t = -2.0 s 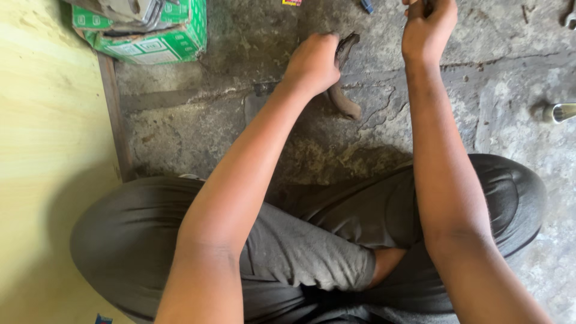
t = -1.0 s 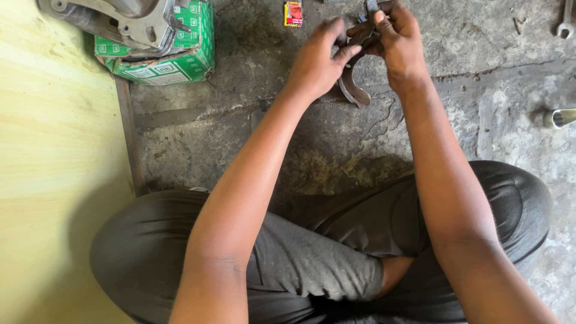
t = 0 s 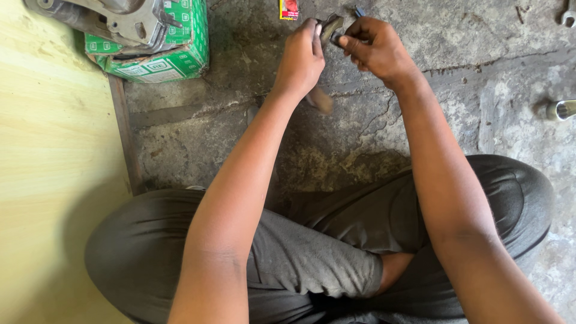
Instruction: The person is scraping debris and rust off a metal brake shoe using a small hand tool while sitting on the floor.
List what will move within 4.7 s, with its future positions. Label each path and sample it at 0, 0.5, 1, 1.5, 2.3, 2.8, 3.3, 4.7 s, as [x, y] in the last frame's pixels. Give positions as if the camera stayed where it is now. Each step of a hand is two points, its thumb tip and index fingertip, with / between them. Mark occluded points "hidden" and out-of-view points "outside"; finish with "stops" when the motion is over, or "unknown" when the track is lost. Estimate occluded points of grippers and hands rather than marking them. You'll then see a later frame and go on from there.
curved rusty metal brake shoe: [320, 97] [324, 94] [325, 102] [325, 103] [293, 90] [287, 88] [282, 88] [299, 77]
small flat metal scraper: [340, 39] [336, 34] [339, 35] [339, 34] [343, 51] [339, 52] [331, 51] [355, 19]
left hand: [316, 36]/[317, 34] [323, 25]/[317, 25] [326, 31]/[324, 37] [328, 34]/[322, 35] [324, 36]/[323, 45] [321, 36]/[318, 44] [322, 32]/[320, 47] [328, 8]/[328, 26]
right hand: [343, 40]/[346, 44] [340, 35]/[340, 40] [341, 32]/[337, 32] [335, 36]/[341, 33] [345, 48]/[347, 58] [339, 52]/[343, 63] [330, 56]/[342, 68] [362, 26]/[361, 18]

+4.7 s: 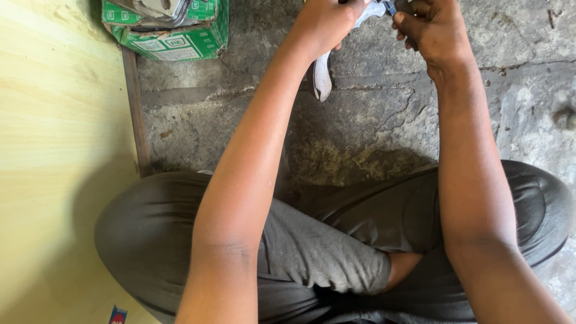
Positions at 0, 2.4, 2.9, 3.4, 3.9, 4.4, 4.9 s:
curved rusty metal brake shoe: [322, 65] [373, 71] [355, 62] [336, 107] [338, 90] [342, 85] [353, 97]
small flat metal scraper: [390, 8] hidden [408, 8] [463, 28] [392, 50] [402, 33] [413, 66]
left hand: outside/[360, 13] [356, 103]/[348, 76] [359, 111]/[335, 93] [368, 91]/[354, 69] [331, 72]/[343, 51] [327, 77]/[307, 71] [329, 117]/[323, 115]

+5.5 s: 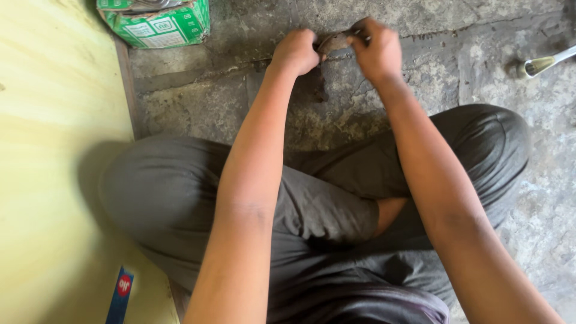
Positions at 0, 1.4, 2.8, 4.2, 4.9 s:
curved rusty metal brake shoe: [331, 45] [354, 25] [320, 25] [334, 24] [334, 27]
small flat metal scraper: [359, 33] hidden [351, 19] [332, 39] hidden
left hand: [319, 55]/[314, 46] [346, 20]/[357, 8] [307, 34]/[310, 25] [312, 47]/[317, 41] [315, 50]/[313, 48]
right hand: [350, 38]/[354, 33] outside [344, 23]/[346, 16] [337, 40]/[334, 29] [338, 41]/[339, 35]

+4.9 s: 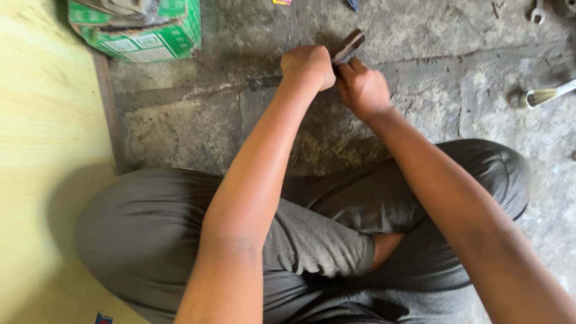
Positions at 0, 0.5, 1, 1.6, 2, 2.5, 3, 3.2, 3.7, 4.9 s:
curved rusty metal brake shoe: [344, 50] [349, 48] [345, 48] [352, 42] [347, 44] [348, 47] [345, 46] [348, 49] [352, 49] [352, 43]
small flat metal scraper: hidden hidden hidden [358, 54] hidden hidden hidden [351, 68] [355, 66] [354, 60]
left hand: [322, 74]/[320, 71] [323, 75]/[322, 71] [327, 74]/[324, 69] [337, 70]/[328, 69] [331, 74]/[327, 72] [333, 74]/[329, 71] [333, 75]/[329, 71] [334, 75]/[330, 70] [332, 75]/[330, 68] [331, 71]/[330, 67]
right hand: [348, 65]/[348, 58] [349, 65]/[347, 58] [360, 60]/[361, 58] [352, 61]/[357, 56] [349, 56]/[351, 53] [354, 51]/[360, 49] [350, 50]/[355, 48] [349, 53]/[356, 52] [351, 50]/[358, 46] [351, 49]/[358, 47]

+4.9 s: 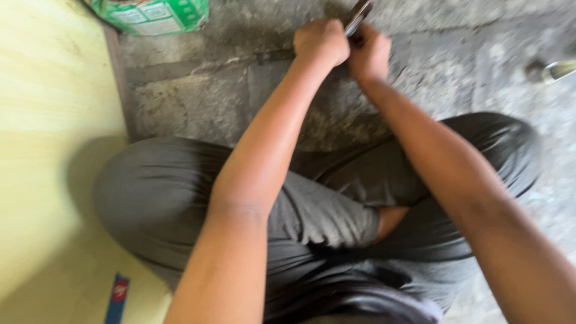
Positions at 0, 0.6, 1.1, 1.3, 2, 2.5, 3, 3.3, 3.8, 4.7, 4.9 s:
curved rusty metal brake shoe: [355, 22] [350, 28] [349, 33] [350, 35] [355, 24] [403, 7] [435, 5] [437, 9] [431, 11] [358, 1] [339, 18]
small flat metal scraper: [356, 40] hidden hidden hidden [359, 37] outside [464, 1] outside outside outside [370, 13]
left hand: [333, 50]/[332, 47] [335, 53]/[331, 50] [335, 55]/[332, 54] [334, 61]/[330, 58] [338, 57]/[334, 53] [382, 30]/[382, 27] outside/[390, 20] outside/[409, 18] outside/[403, 11] [358, 19]/[349, 37] [326, 38]/[324, 51]
right hand: [354, 29]/[360, 27] [356, 30]/[361, 29] [355, 30]/[362, 29] [352, 33]/[360, 30] [356, 32]/[364, 29] outside outside outside outside outside [370, 16]/[377, 13]

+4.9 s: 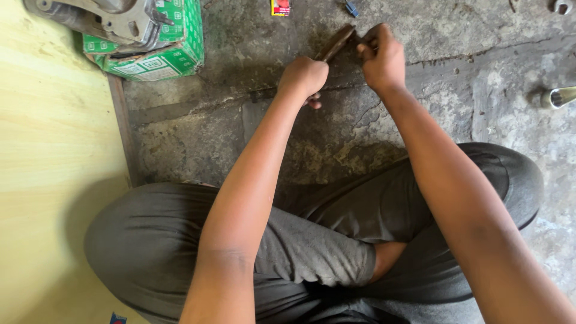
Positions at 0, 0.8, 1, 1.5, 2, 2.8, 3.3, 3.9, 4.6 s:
curved rusty metal brake shoe: [331, 49] [335, 61] [340, 57] [340, 59] [336, 56] [340, 59] [343, 55] [344, 53] [346, 61]
small flat metal scraper: [364, 40] [359, 53] [349, 70] [349, 69] [351, 60] [364, 39] [349, 71] [348, 74] [339, 90]
left hand: [318, 70]/[318, 80] [327, 88]/[323, 96] [331, 87]/[328, 89] [334, 89]/[326, 87] [330, 115]/[332, 58] [335, 112]/[336, 61] [332, 111]/[339, 60] [331, 111]/[343, 58] [328, 116]/[346, 62]
right hand: [364, 44]/[371, 40] [347, 60]/[351, 59] [343, 66]/[347, 62] [339, 73]/[343, 66] [341, 69]/[349, 65] [353, 47]/[360, 45] [344, 75]/[348, 70] [342, 81]/[344, 74] [342, 84]/[347, 79]

